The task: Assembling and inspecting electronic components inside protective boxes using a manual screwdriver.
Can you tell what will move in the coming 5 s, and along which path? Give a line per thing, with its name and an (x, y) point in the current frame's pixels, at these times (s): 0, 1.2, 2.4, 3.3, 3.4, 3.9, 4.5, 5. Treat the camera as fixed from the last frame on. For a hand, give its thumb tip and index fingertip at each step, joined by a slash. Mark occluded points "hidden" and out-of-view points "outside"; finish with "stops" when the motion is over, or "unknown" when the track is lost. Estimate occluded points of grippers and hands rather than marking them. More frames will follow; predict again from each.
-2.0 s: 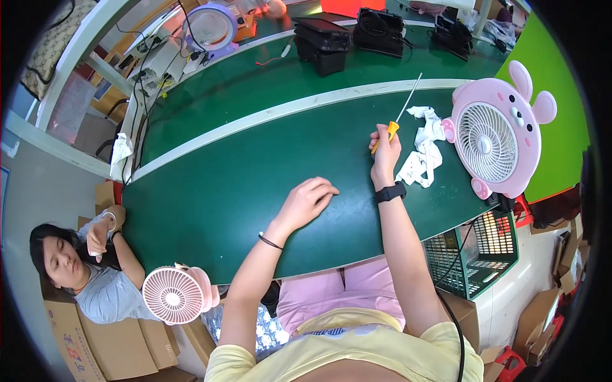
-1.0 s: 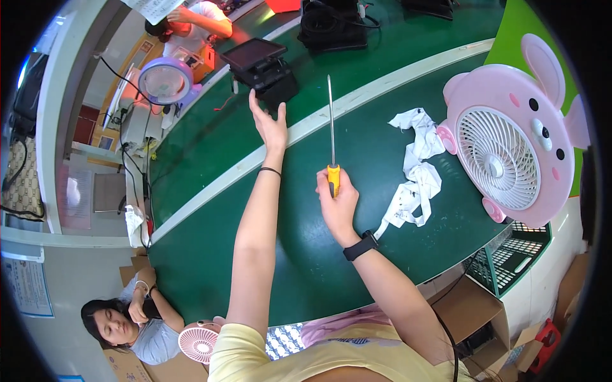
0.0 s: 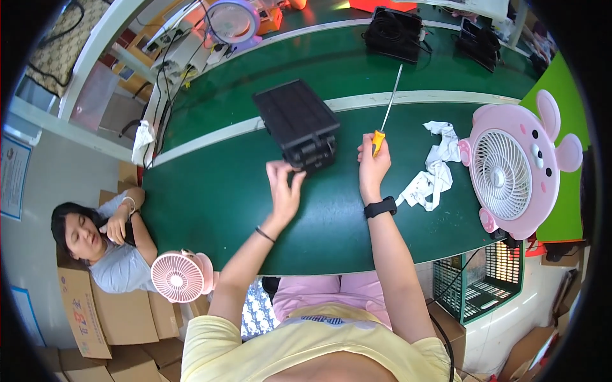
yellow-handled screwdriver: (381, 133) (393, 143) (374, 219) (373, 219) (372, 220) (368, 221) (366, 223) (372, 214)
black hinged box with solar panel: (298, 124) (331, 204) (301, 214) (297, 215) (297, 216) (293, 217) (290, 217) (286, 218)
coiled black cable: hidden hidden (269, 221) (222, 220) stops
left hand: (303, 172)/(295, 167) (299, 240)/(293, 227) (263, 233)/(248, 231) (282, 275)/(280, 271) (276, 276)/(273, 272) (241, 262)/(247, 242) (319, 254)/(315, 221) (319, 262)/(330, 232)
right hand: (368, 134)/(365, 137) (395, 166)/(386, 157) (349, 234)/(362, 225) (348, 236)/(362, 228) (347, 236)/(361, 228) (342, 237)/(357, 229) (339, 238)/(354, 230) (356, 215)/(356, 213)

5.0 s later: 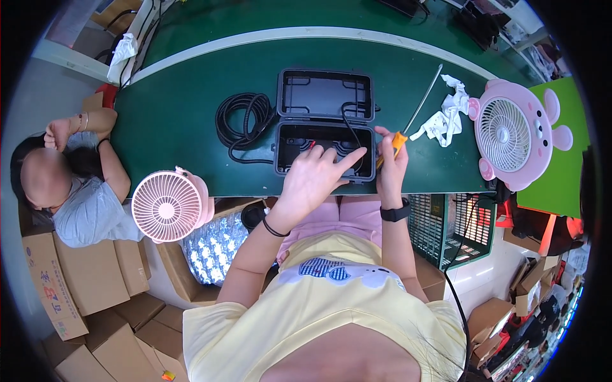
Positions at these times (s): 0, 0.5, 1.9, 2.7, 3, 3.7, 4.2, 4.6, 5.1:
yellow-handled screwdriver: (401, 137) (394, 84) (415, 125) (407, 102) (401, 108) (401, 119) (401, 117) (393, 124) (408, 127)
black hinged box with solar panel: (325, 124) (328, 125) (325, 116) (324, 106) (323, 102) (326, 101) (327, 104) (326, 106) (323, 115)
left hand: (342, 181)/(362, 147) (338, 179)/(364, 151) (313, 164)/(309, 139) (309, 139)/(285, 109) (307, 124)/(268, 101) (303, 118)/(281, 76) (301, 116)/(284, 83) (300, 121)/(283, 90) (303, 135)/(281, 117)
right hand: (386, 135)/(383, 134) (374, 88)/(378, 87) (385, 115)/(394, 122) (380, 103)/(383, 101) (375, 107)/(377, 105) (376, 113)/(377, 113) (378, 115)/(380, 112) (372, 124)/(375, 120) (387, 127)/(383, 124)

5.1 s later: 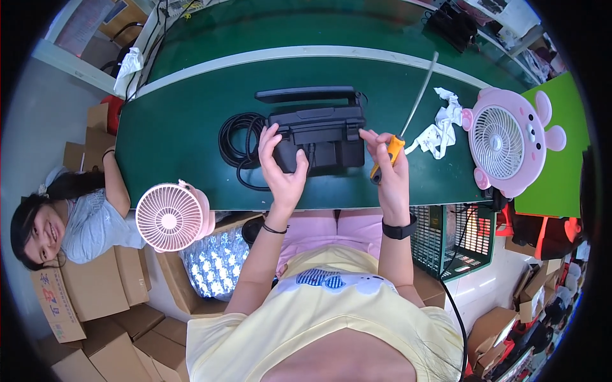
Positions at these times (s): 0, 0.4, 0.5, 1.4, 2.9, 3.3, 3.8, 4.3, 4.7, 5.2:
yellow-handled screwdriver: (399, 140) (405, 136) (404, 134) (385, 114) (360, 98) (348, 116) (338, 128) (341, 143) (345, 138) (398, 170)
black hinged box with solar panel: (318, 132) (316, 128) (315, 128) (315, 118) (316, 118) (313, 115) (317, 118) (317, 120) (312, 121) (317, 118)
left hand: (299, 152)/(278, 134) (301, 150)/(279, 133) (301, 150)/(279, 134) (299, 138)/(279, 118) (301, 137)/(279, 118) (298, 130)/(278, 105) (302, 132)/(290, 108) (293, 137)/(292, 115) (295, 143)/(291, 118) (311, 136)/(306, 104)
right hand: (378, 142)/(375, 138) (397, 139)/(387, 135) (391, 138)/(381, 132) (361, 119)/(365, 112) (349, 106)/(356, 94) (344, 122)/(350, 99) (338, 134)/(348, 104) (341, 146)/(349, 115) (339, 141)/(346, 112) (380, 165)/(385, 153)

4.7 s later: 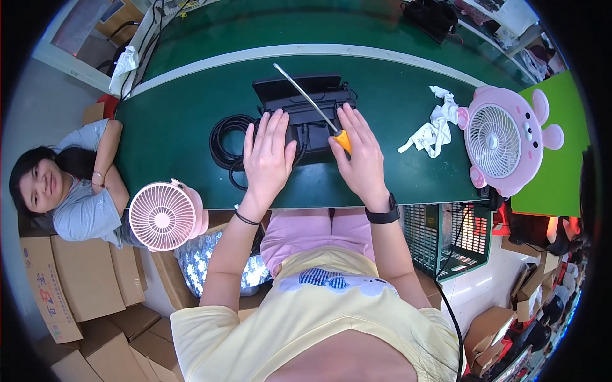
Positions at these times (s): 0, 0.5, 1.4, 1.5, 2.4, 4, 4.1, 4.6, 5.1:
yellow-handled screwdriver: (339, 136) (394, 169) (359, 174) (358, 174) (349, 180) (405, 169) (402, 162) (408, 166) (409, 160)
black hinged box with solar panel: (306, 118) (312, 118) (316, 106) (315, 106) (313, 104) (310, 148) (312, 156) (328, 175) (329, 179)
left hand: (289, 141)/(285, 115) (305, 134)/(300, 101) (291, 88)/(295, 78) (293, 88)/(297, 79) (293, 101)/(298, 87) (269, 165)/(280, 150) (286, 180)/(300, 169) (308, 216)/(255, 184) (313, 215)/(275, 165)
right hand: (333, 139)/(341, 110) (374, 164)/(380, 152) (362, 192)/(362, 173) (362, 192)/(361, 174) (352, 199)/(354, 173) (390, 177)/(393, 161) (386, 170)/(389, 154) (388, 172)/(400, 155) (387, 167)/(398, 149)

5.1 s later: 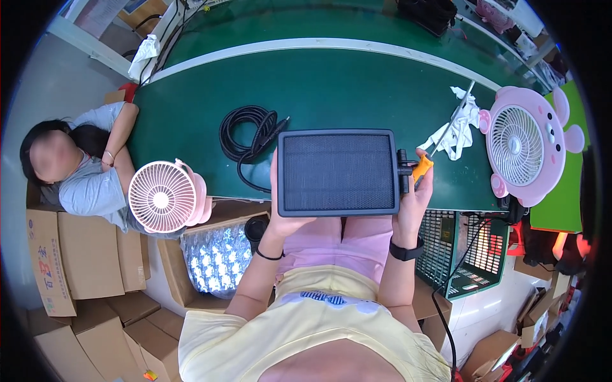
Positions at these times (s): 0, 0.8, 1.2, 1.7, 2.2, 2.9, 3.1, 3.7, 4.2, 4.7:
yellow-handled screwdriver: (427, 159) (394, 86) (402, 89) (392, 89) (363, 91) (358, 100) (360, 100) (370, 96) (409, 98) (421, 103)
black hinged box with solar panel: (339, 173) (215, 80) (204, 69) stops
coiled black cable: (249, 134) (181, 121) (133, 144) stops
left hand: (320, 213)/(285, 158) (227, 97)/(182, 108) (241, 116)/(217, 116) (347, 103)/(355, 101) (347, 113)/(353, 112) (367, 147)/(368, 149) (369, 147)/(369, 149) (367, 135)/(369, 136) (368, 129)/(355, 129) (369, 132)/(355, 131)
right hand: (404, 166)/(416, 148) (386, 90)/(388, 81) (390, 91)/(392, 84) (383, 94)/(386, 85) (361, 100)/(363, 86) (353, 110)/(348, 104) (353, 109)/(349, 103) (357, 105)/(357, 96) (390, 92)/(388, 88) (412, 95)/(408, 92)

